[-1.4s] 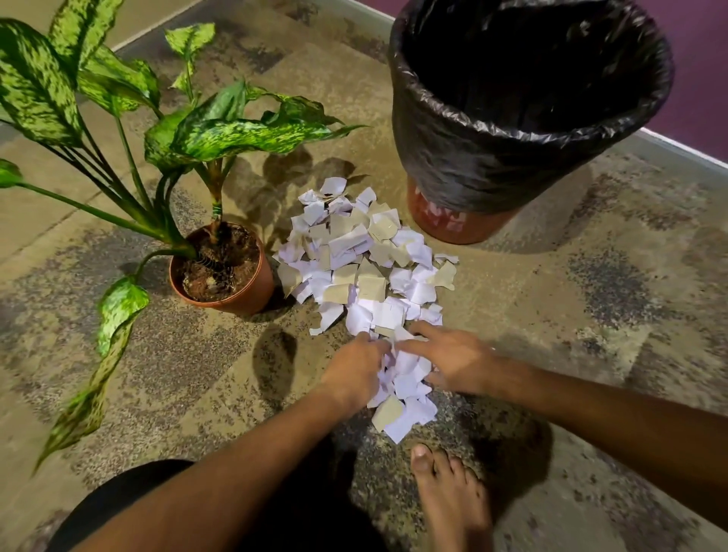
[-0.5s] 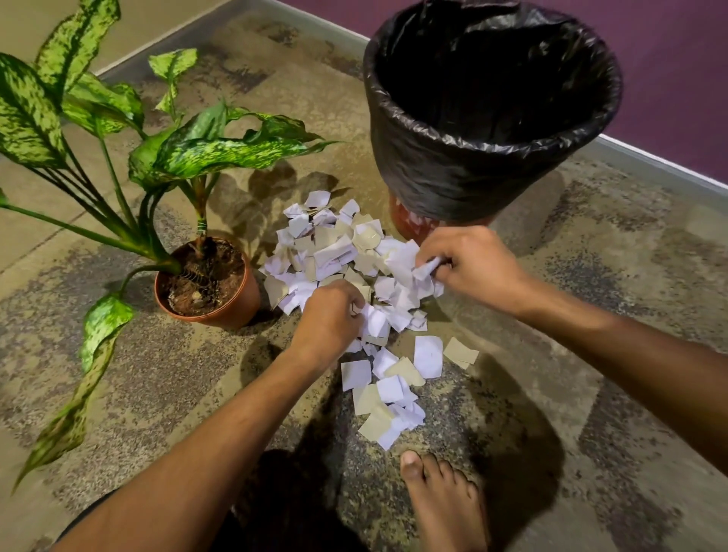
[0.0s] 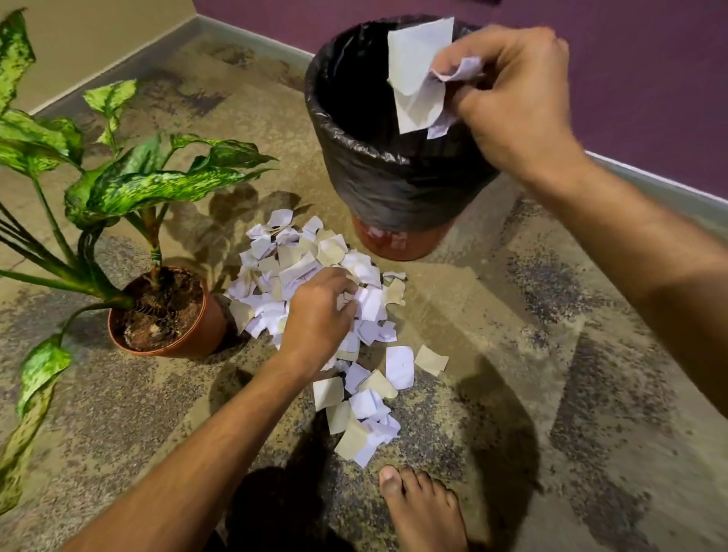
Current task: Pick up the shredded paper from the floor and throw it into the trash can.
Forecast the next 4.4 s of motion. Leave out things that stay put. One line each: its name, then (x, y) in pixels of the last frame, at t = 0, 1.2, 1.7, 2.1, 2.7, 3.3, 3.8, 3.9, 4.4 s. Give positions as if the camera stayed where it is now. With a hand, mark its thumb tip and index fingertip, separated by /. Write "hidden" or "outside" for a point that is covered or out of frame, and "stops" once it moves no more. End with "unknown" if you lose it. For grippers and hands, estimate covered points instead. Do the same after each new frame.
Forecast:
handful of paper scraps: (427, 77) (399, 157) (399, 157) hidden hidden hidden hidden hidden hidden
handful of paper scraps: hidden hidden hidden (375, 402) (376, 375) (361, 400) (333, 302) (326, 258) (393, 124)
handful of paper scraps: hidden hidden hidden (359, 403) (341, 392) (330, 396) (339, 377) (342, 375) (351, 376)
left hand: (353, 302)/(353, 291) (388, 294)/(391, 247) (363, 443)/(343, 357) (351, 423)/(344, 378) (311, 387)/(323, 390) (300, 385)/(305, 395) (311, 385)/(328, 371) (315, 387)/(333, 363) (317, 395)/(344, 355)
right hand: (412, 383)/(421, 375) (419, 223)/(402, 216) (431, 423)/(391, 344) (389, 417)/(353, 371) (392, 397)/(354, 360) (382, 393)/(363, 389) (336, 297)/(326, 292) (327, 246)/(322, 242) (403, 108)/(393, 98)

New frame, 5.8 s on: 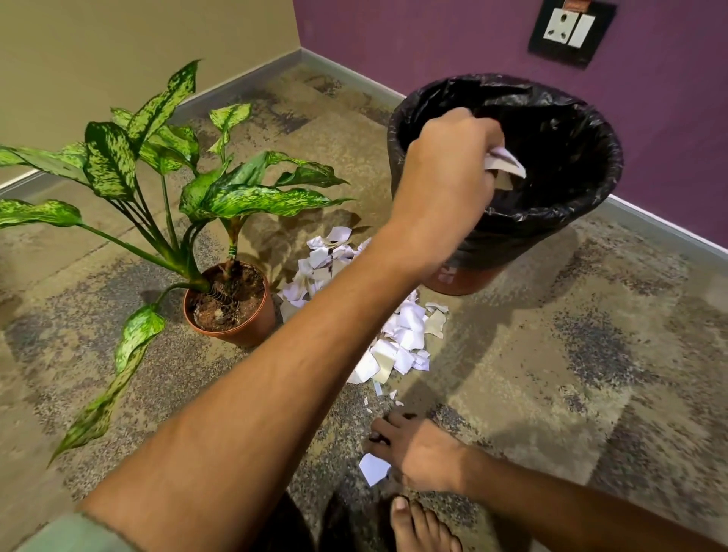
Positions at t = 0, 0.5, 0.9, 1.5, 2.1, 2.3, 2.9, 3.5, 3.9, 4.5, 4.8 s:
pile of torn paper scraps: (392, 330) (392, 330) (392, 330) (392, 330) (340, 299) (336, 293) (326, 278) stops
handful of paper scraps: (503, 166) (474, 185) hidden hidden hidden hidden hidden hidden hidden hidden hidden
handful of paper scraps: hidden hidden hidden hidden hidden (379, 338) (377, 300) (460, 138) hidden hidden hidden
handful of paper scraps: hidden hidden hidden hidden hidden (351, 346) (356, 326) (358, 289) (456, 176) hidden hidden
left hand: (472, 161)/(497, 151) (465, 255)/(473, 219) (354, 269)/(361, 234) (337, 349)/(327, 295) (342, 373)/(339, 310) (334, 363)/(348, 321) (350, 336)/(356, 334) (381, 307)/(384, 302) (447, 182)/(462, 173) (437, 206)/(466, 175) (368, 319)/(383, 312)
right hand: (387, 468)/(364, 432) (399, 440)/(380, 434) (414, 257)/(412, 249) (378, 275)/(371, 236) (404, 375)/(378, 305) (388, 359)/(361, 322) (383, 298)/(379, 292) (458, 161)/(460, 149) (492, 134)/(494, 128) (468, 212)/(456, 208) (425, 315)/(419, 299)

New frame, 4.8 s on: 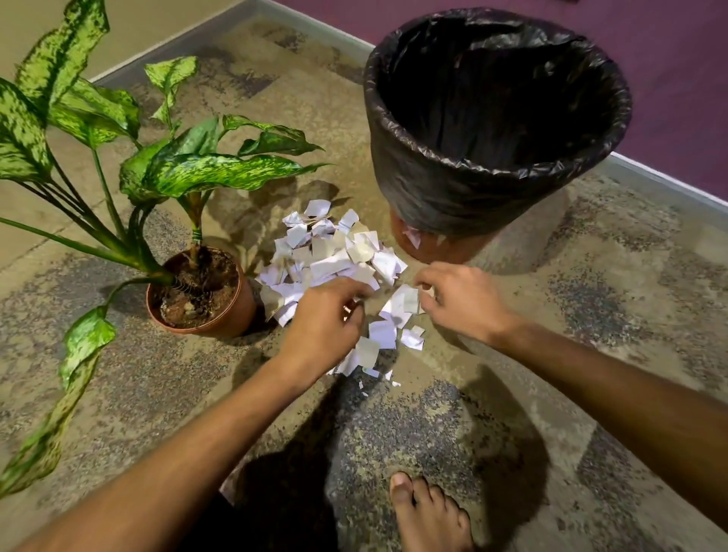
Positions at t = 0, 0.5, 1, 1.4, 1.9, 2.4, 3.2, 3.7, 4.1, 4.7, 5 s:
handful of paper scraps: hidden hidden (359, 345) (371, 341) (394, 183) (494, 124) hidden hidden hidden hidden hidden
handful of paper scraps: hidden hidden (337, 340) (351, 334) (351, 291) (411, 198) hidden hidden hidden hidden hidden
small bunch of beige and white scraps: hidden hidden hidden (377, 381) (377, 381) (377, 381) (377, 381) (372, 380) (375, 382) (392, 317) (440, 119)
small white paper scrap: hidden hidden hidden hidden (345, 362) (345, 362) (345, 362) (345, 359) (346, 359) (343, 327) (358, 329)
left hand: (358, 302)/(373, 292) (331, 391)/(305, 340) (340, 364)/(337, 343) (351, 348)/(353, 350) (349, 306)/(357, 313) (405, 222)/(411, 222) (384, 237)/(394, 225) (349, 353)/(318, 361) (331, 360)/(330, 359) (342, 333)/(341, 344) (359, 332)/(362, 340)
right hand: (419, 291)/(411, 274) (421, 360)/(390, 287) (376, 377)/(345, 339) (385, 336)/(375, 335) (434, 184)/(425, 183) (504, 111)/(494, 84) (446, 174)/(429, 161) (375, 375)/(389, 347) (396, 377)/(375, 360) (411, 304)/(389, 291) (457, 117)/(438, 86)

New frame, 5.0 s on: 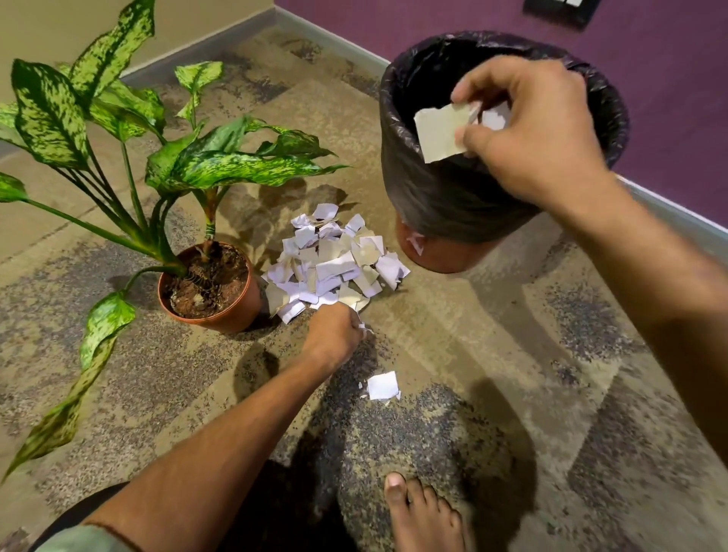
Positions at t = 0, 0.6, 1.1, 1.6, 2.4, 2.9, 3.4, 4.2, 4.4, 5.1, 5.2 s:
small white paper scrap: (362, 327) (448, 177) hidden hidden hidden hidden hidden hidden hidden hidden hidden
white paper scrap: (382, 386) (382, 386) (380, 390) (384, 346) (393, 265) (501, 85) hidden hidden hidden hidden hidden
tiny paper strip: hidden hidden hidden hidden (393, 347) (393, 347) (393, 347) (391, 350) (391, 344) (481, 127) (492, 133)
left hand: (361, 332)/(364, 339) (433, 175)/(435, 176) (474, 108)/(486, 87) (413, 216)/(436, 197) (341, 342)/(352, 349) (359, 370)/(360, 375) (361, 379)/(360, 383) (352, 355)/(353, 362) (353, 346)/(355, 353) (433, 231)/(429, 239) (453, 182)/(447, 191)
right hand: (467, 129)/(451, 100) (496, 178)/(480, 181) (402, 383)/(358, 368) (385, 397)/(373, 392) (392, 267)/(388, 268) (406, 471)/(404, 476) (376, 390)/(382, 379) (408, 340)/(393, 334) (408, 335)/(392, 335) (492, 118)/(494, 118) (504, 123)/(507, 118)

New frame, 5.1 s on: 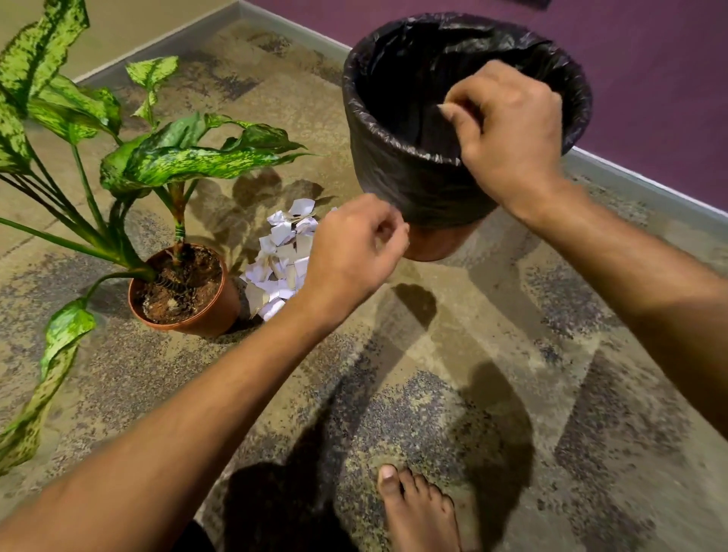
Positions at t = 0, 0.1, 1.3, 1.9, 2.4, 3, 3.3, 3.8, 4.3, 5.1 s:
pile of torn paper scraps: (282, 257) (282, 257) (299, 258) (308, 261) (314, 280) (337, 333) (354, 332) (349, 337) (363, 335) (363, 335)
handful of paper scraps: hidden hidden hidden hidden hidden hidden hidden hidden (362, 289) (398, 78)
left hand: (402, 217)/(398, 226) (416, 165)/(411, 175) (296, 326)/(278, 274) (300, 307)/(262, 250) (293, 315)/(271, 258) (305, 341)/(318, 306) (298, 334)/(304, 292) (309, 349)/(305, 298) (299, 318)/(311, 313) (311, 315)/(326, 305)
right hand: (451, 97)/(454, 98) (465, 103)/(468, 97) (348, 299)/(336, 232) (282, 246)/(278, 215) (283, 291)/(277, 258) (342, 320)/(318, 318) (363, 314)/(343, 283) (347, 319)/(324, 299) (376, 277)/(363, 279) (387, 83)/(372, 70)

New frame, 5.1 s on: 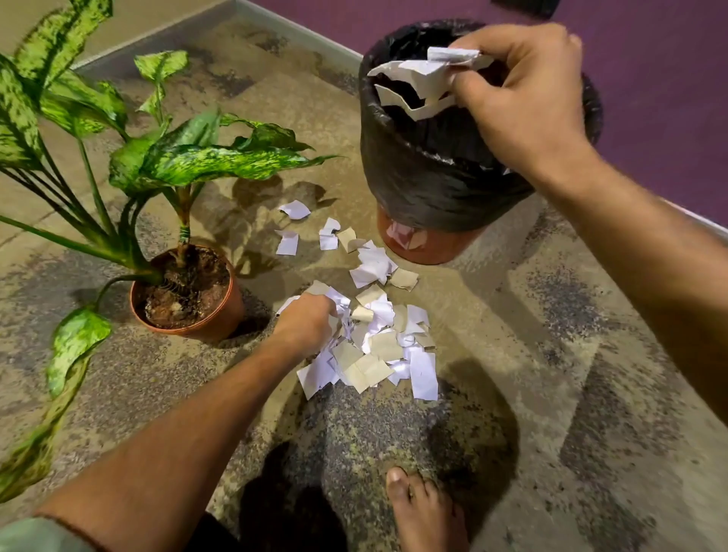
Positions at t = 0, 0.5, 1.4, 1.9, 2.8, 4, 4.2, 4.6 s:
pile of torn paper scraps: (370, 339) (370, 339) (370, 339) (364, 338) (359, 352) (387, 337) stops
handful of paper scraps: (423, 82) (457, 125) hidden hidden hidden hidden hidden hidden
handful of paper scraps: (334, 310) (361, 279) hidden hidden hidden hidden hidden hidden
handful of paper scraps: hidden hidden hidden hidden (370, 338) (457, 90) (465, 127) hidden
handful of paper scraps: hidden hidden hidden hidden (341, 350) (390, 261) (408, 224) (477, 104)
left hand: (318, 319)/(332, 309) (354, 266)/(360, 259) (426, 168)/(449, 140) (332, 357)/(321, 309) (333, 349)/(340, 337) (361, 250)/(362, 246) (378, 217)/(378, 216) (447, 82)/(453, 62)
right hand: (413, 87)/(397, 74) (468, 108)/(466, 89) (490, 123)/(480, 108) (409, 370)/(386, 297) (386, 332)/(369, 329) (468, 97)/(467, 95) (476, 94)/(473, 73) (542, 63)/(523, 57)

